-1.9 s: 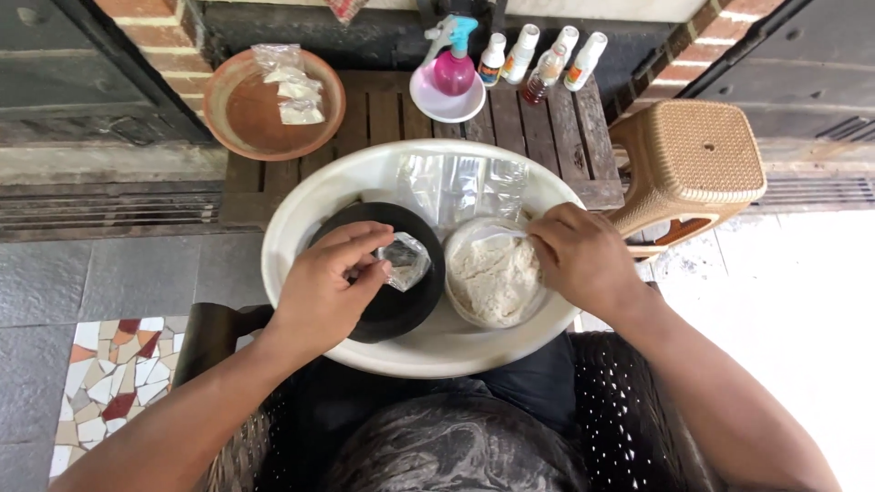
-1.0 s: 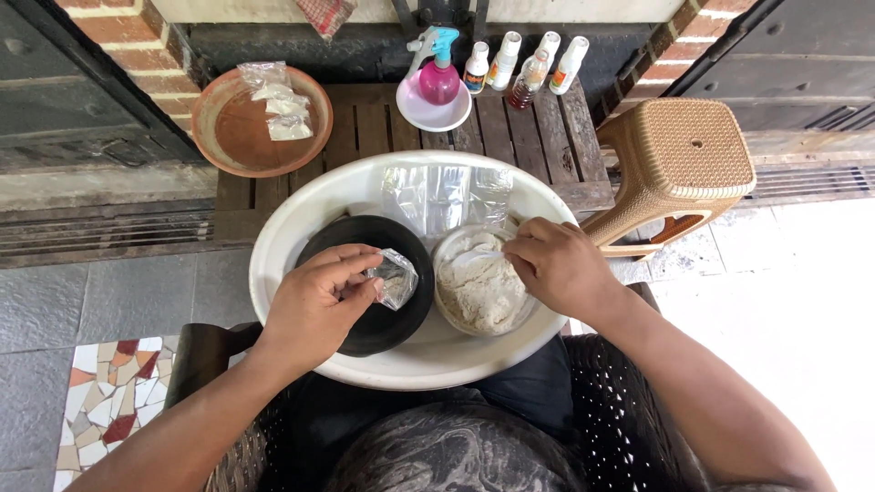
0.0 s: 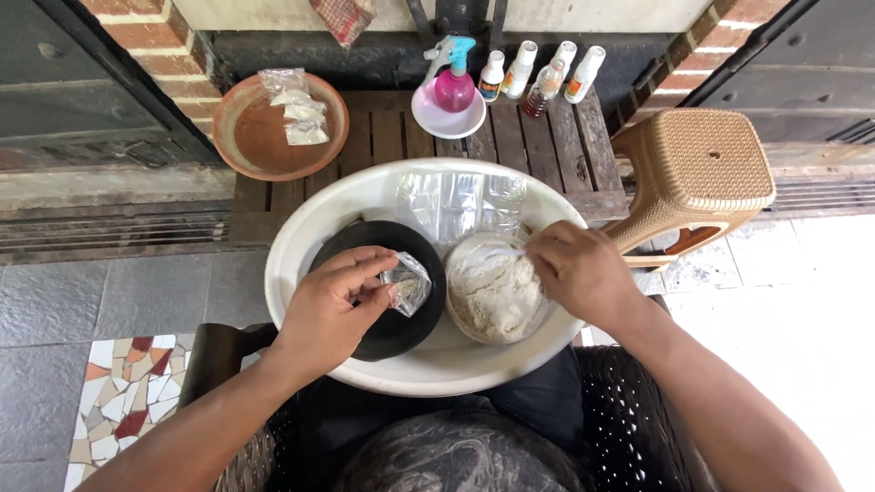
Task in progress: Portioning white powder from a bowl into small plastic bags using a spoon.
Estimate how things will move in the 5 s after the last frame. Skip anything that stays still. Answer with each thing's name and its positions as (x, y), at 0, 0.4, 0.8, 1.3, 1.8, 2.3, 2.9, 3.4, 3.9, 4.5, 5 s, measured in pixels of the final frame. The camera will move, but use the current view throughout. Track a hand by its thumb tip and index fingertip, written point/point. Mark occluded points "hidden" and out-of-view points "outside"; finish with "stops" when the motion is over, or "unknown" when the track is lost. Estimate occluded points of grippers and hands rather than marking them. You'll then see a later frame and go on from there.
white plastic spoon: (502, 253) (508, 245) (509, 259) (512, 259) (501, 271) (495, 275) (501, 271) (495, 267) (497, 272) (508, 246) (511, 250)

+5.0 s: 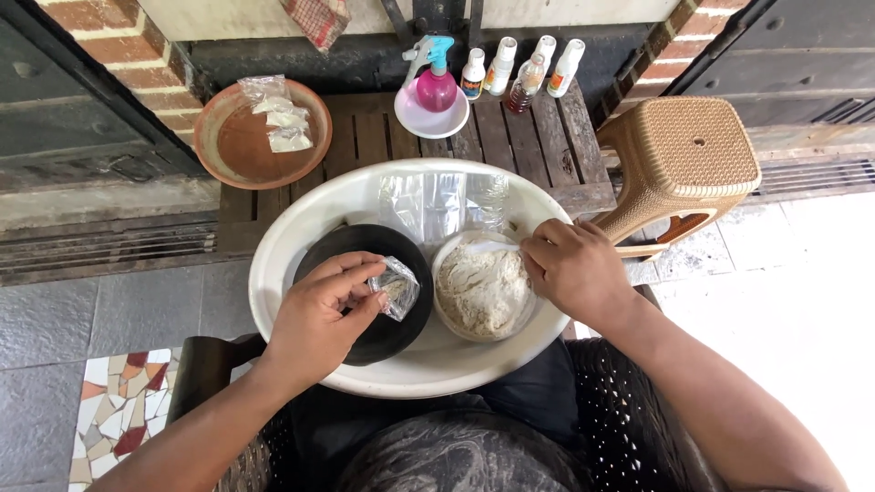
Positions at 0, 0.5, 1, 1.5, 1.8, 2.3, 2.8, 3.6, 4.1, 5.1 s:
white plastic spoon: (496, 247) (495, 244) (496, 242) (496, 243) (497, 242) (498, 243) (499, 254) (405, 278) (393, 279) (485, 249)
small clear plastic bag: (395, 287) (394, 288) (396, 289) (397, 290) (398, 289) (398, 289) (399, 290) (393, 289) (388, 291) (382, 274)
left hand: (378, 297)/(384, 267) (377, 298)/(383, 267) (380, 300)/(387, 267) (384, 304)/(390, 269) (385, 302)/(391, 267) (385, 302)/(390, 268) (389, 306)/(395, 267) (379, 299)/(383, 261) (377, 301)/(390, 263) (363, 290)/(370, 254)
right hand: (529, 250)/(530, 253) (527, 246)/(531, 253) (529, 245)/(533, 252) (527, 248)/(526, 247) (528, 248)/(529, 248) (532, 248)/(531, 250) (533, 253)/(529, 252) (438, 269)/(456, 292) (433, 276)/(437, 291) (509, 246)/(511, 248)

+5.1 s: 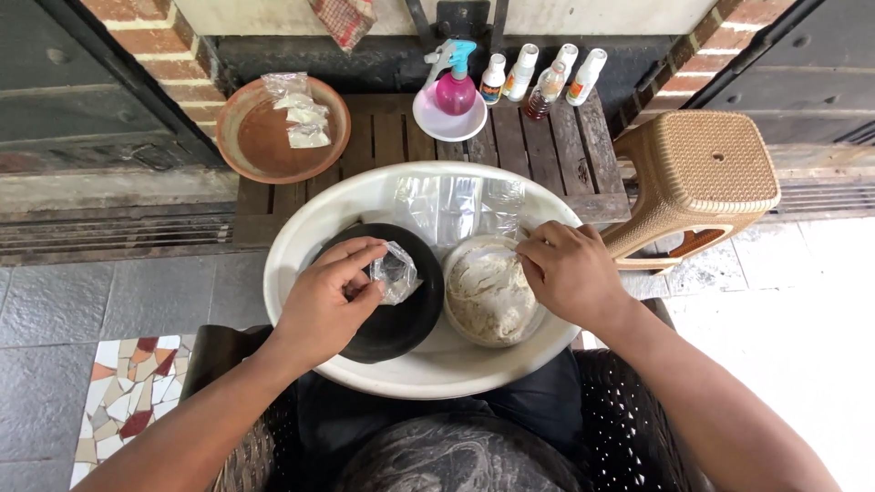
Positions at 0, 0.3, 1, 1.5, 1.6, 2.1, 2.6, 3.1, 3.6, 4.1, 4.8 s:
right hand: (523, 252)/(524, 255) (537, 249)/(534, 249) (529, 263)/(529, 263) (538, 259)/(536, 260) (526, 266)/(525, 265) (535, 260)/(538, 257) (526, 269)/(529, 268) (536, 256)/(538, 256) (526, 262)/(531, 262) (522, 266)/(529, 268) (523, 267)/(531, 271)

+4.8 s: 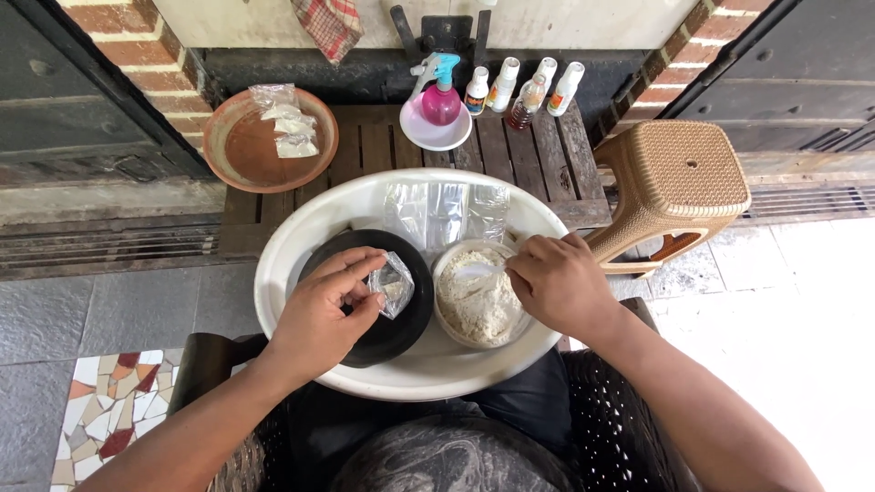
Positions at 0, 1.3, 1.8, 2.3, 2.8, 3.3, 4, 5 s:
white plastic spoon: (484, 271) (493, 249) (495, 250) (498, 261) (436, 282) (380, 289) (483, 257) (486, 259)
left hand: (376, 300)/(385, 262) (378, 303)/(386, 262) (378, 302)/(387, 262) (386, 309)/(397, 270) (394, 308)/(404, 269) (384, 300)/(394, 268) (371, 300)/(384, 261) (373, 300)/(384, 260)
right hand: (510, 269)/(517, 273) (521, 254)/(523, 253) (526, 258)/(525, 255) (535, 264)/(526, 262) (474, 272)/(476, 284) (413, 292)/(422, 307) (509, 255)/(509, 259) (510, 257)/(512, 260)

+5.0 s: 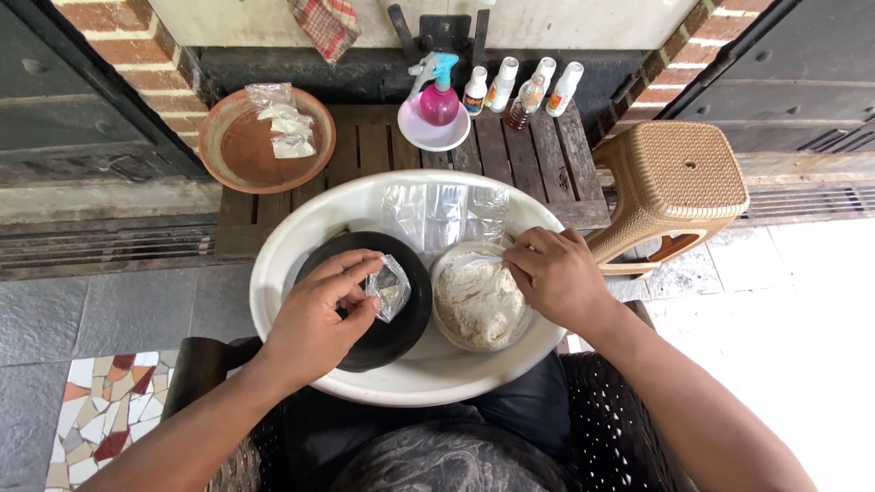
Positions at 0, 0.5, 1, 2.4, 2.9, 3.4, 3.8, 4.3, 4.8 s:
white plastic spoon: (484, 261) (484, 269) (484, 268) (487, 253) (487, 251) (487, 251) (491, 251) (495, 261) (435, 281)
small clear plastic bag: (388, 287) (389, 288) (387, 288) (388, 289) (390, 291) (392, 294) (393, 294) (403, 292) (405, 300)
left hand: (369, 303)/(381, 263) (373, 305)/(381, 264) (371, 303)/(381, 263) (371, 303)/(382, 262) (375, 305)/(384, 264) (379, 309)/(391, 267) (381, 311)/(392, 268) (392, 307)/(401, 267) (405, 309)/(413, 271)
right hand: (508, 260)/(510, 262) (511, 268)/(512, 268) (511, 267)/(513, 270) (517, 255)/(517, 254) (519, 257)/(518, 252) (523, 254)/(519, 254) (521, 256)/(522, 253) (531, 264)/(525, 266) (480, 272)/(482, 282)

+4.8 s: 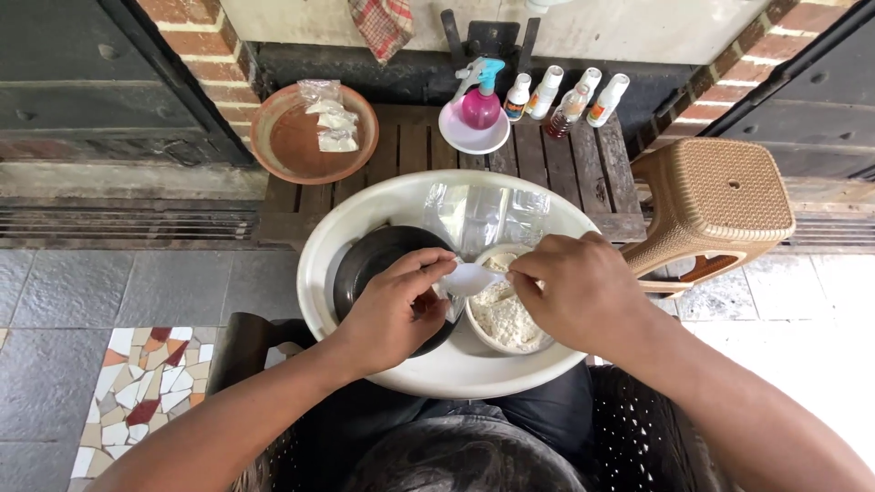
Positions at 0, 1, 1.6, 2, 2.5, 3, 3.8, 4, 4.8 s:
white plastic spoon: (477, 277) (519, 263) (526, 258) (528, 256) (528, 256) (527, 254) (529, 270) (501, 285) (500, 270)
small clear plastic bag: (447, 294) (426, 272) (427, 275) (428, 275) (432, 279) (434, 281) (446, 287) (448, 289) (444, 281)
left hand: (447, 303)/(457, 266) (412, 289)/(421, 247) (413, 292)/(422, 254) (413, 290)/(423, 250) (416, 294)/(429, 253) (418, 297)/(435, 257) (431, 303)/(448, 263) (437, 304)/(450, 264) (430, 294)/(443, 255)
right hand: (523, 272)/(524, 283) (545, 265)/(547, 268) (554, 263)/(556, 267) (559, 261)/(559, 264) (557, 264)/(556, 260) (556, 262)/(553, 257) (572, 273)/(562, 270) (544, 289)/(536, 289) (545, 282)/(544, 288)

